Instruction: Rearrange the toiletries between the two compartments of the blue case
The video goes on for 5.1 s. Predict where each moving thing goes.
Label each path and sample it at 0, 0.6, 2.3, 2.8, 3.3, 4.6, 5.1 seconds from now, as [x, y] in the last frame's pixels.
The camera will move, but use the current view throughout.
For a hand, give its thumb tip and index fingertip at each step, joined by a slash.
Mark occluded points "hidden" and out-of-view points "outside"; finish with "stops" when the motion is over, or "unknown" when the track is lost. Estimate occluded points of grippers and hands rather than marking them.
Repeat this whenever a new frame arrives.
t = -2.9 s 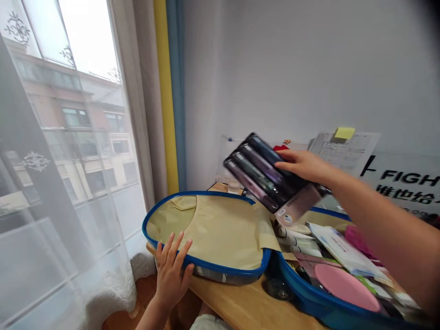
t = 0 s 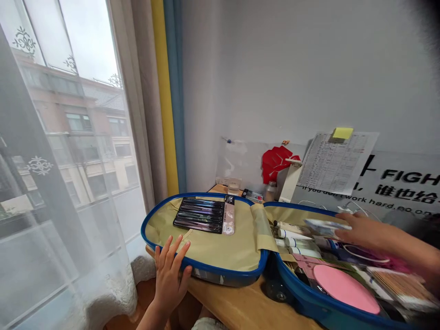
flat white and blue packet: [330, 227] [181, 233] [182, 238] stops
magenta bath pouf: [375, 257] [375, 257] [362, 243] [296, 181] [172, 209] [173, 216] [173, 216]
toothpaste tube: hidden [339, 247] [339, 247] [339, 247] [339, 247] [339, 247] [329, 221]
right hand: [329, 219]/[334, 216] [191, 242]/[188, 229] [350, 230]/[357, 227] [301, 185]/[302, 172] [176, 202]/[180, 202] unknown

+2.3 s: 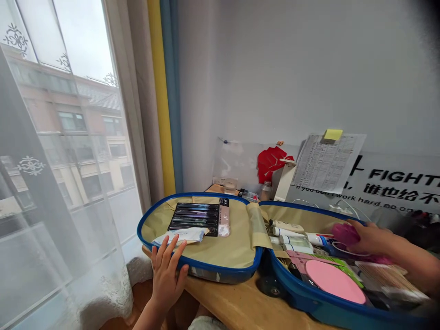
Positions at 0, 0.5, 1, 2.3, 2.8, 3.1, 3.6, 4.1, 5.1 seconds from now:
magenta bath pouf: [351, 238] [289, 181] [168, 208] [170, 216] stops
toothpaste tube: [319, 240] [319, 240] [319, 240] [319, 240] [316, 218] [315, 211] [315, 204] [199, 215] [189, 232]
right hand: [339, 227]/[346, 224] [294, 185]/[295, 172] [172, 202]/[176, 202] unknown

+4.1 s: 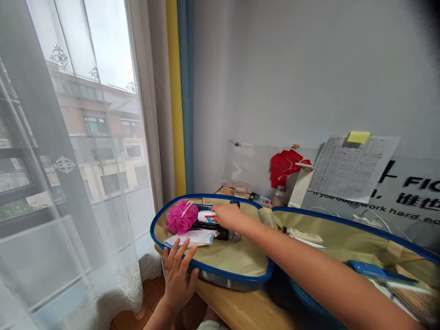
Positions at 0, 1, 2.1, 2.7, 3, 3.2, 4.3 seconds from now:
toothpaste tube: [210, 217] [199, 234] [204, 235] stops
right hand: [212, 220]/[214, 213] [200, 238]/[200, 229] [264, 207]/[263, 209] unknown

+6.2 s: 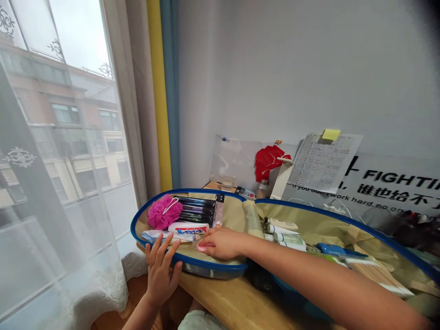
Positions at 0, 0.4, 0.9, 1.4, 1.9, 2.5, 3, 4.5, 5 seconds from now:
pink oval sponge: [205, 246] [208, 250] [201, 242] [210, 240] stops
slim pink and green box: hidden hidden hidden hidden hidden [313, 259] [310, 256] [217, 213] [214, 215]
right hand: [200, 255]/[201, 249] [203, 261]/[205, 254] [194, 253]/[196, 248] [222, 232]/[219, 230] [224, 238]/[218, 231] [300, 256]/[302, 251] [301, 254]/[306, 252] [213, 207]/[216, 208] [216, 209]/[219, 207]

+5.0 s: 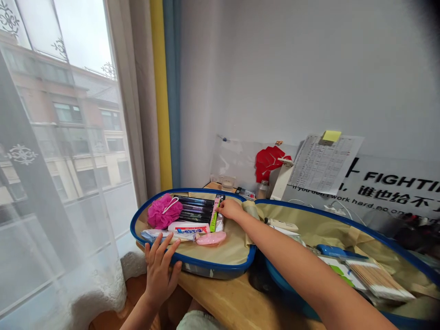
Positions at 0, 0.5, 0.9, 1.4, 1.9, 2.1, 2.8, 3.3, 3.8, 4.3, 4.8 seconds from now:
slim pink and green box: [316, 266] [316, 266] [316, 266] [317, 264] [265, 190] [231, 203] [220, 213] [217, 214] stops
right hand: [216, 209]/[219, 207] [233, 186]/[235, 185] [288, 249]/[290, 247] [286, 254]/[290, 251] [264, 186]/[264, 186] [231, 190]/[232, 191] [217, 202]/[220, 199] [219, 204]/[222, 199] [218, 221]/[215, 215] [222, 215]/[220, 208] [220, 212]/[220, 206]

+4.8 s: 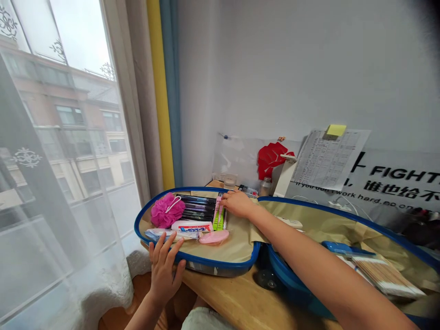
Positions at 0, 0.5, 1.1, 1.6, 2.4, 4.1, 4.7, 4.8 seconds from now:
slim pink and green box: [325, 270] [325, 270] [325, 264] [253, 187] [225, 212] stops
small cream tube: [289, 223] [289, 223] [289, 223] [289, 223] hidden hidden [282, 209] [282, 194]
right hand: [223, 210]/[222, 204] [285, 242]/[290, 236] [299, 259]/[306, 256] [252, 178]/[252, 179] [223, 201]/[226, 201] unknown

